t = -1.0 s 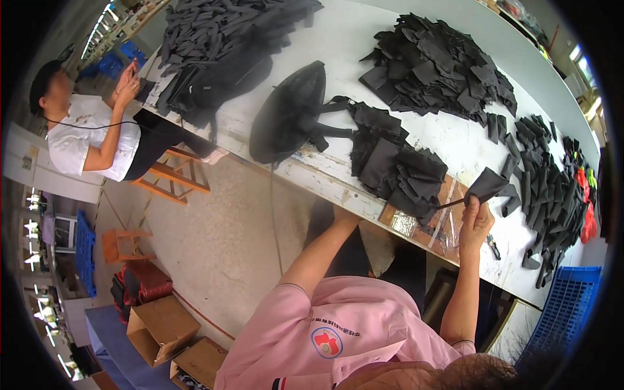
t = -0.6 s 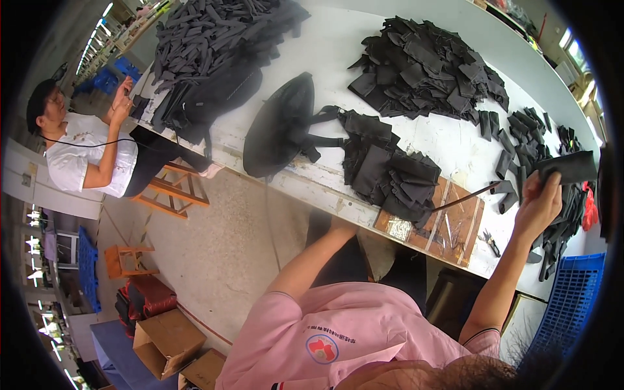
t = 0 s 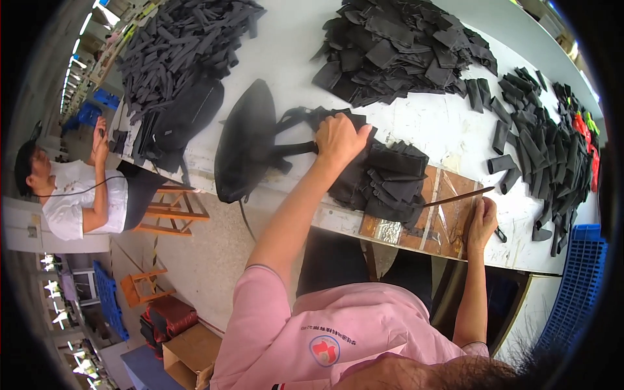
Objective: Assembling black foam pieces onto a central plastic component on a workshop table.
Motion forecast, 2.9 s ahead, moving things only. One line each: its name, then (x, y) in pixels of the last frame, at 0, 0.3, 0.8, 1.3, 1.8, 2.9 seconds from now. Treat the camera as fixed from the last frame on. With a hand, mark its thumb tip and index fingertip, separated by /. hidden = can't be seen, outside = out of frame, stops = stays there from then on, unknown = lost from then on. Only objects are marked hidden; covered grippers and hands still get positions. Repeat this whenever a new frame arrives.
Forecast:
bunch of flat black fabric pieces: (351, 127) (341, 139) (395, 154) (398, 163) (398, 163) hidden
black fabric sleeve: hidden hidden (340, 125) (329, 119) (354, 121) (421, 266)
left hand: (364, 130)/(341, 126) (345, 119)/(342, 117) (403, 162)/(396, 150) (342, 134)/(336, 127) (343, 123)/(343, 120) (404, 256)/(405, 255)
right hand: (482, 201)/(483, 199) (479, 203)/(479, 203) (477, 202)/(478, 203) (477, 202)/(477, 203) (479, 206)/(481, 206) (420, 266)/(421, 262)

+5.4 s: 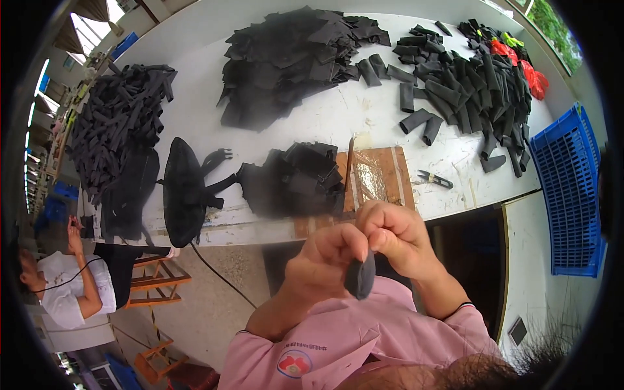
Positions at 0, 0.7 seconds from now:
black fabric sleeve: (361, 274) (337, 144)
left hand: (347, 251)/(354, 239) (322, 151)/(324, 142)
right hand: (365, 226)/(368, 232) (348, 137)/(352, 156)

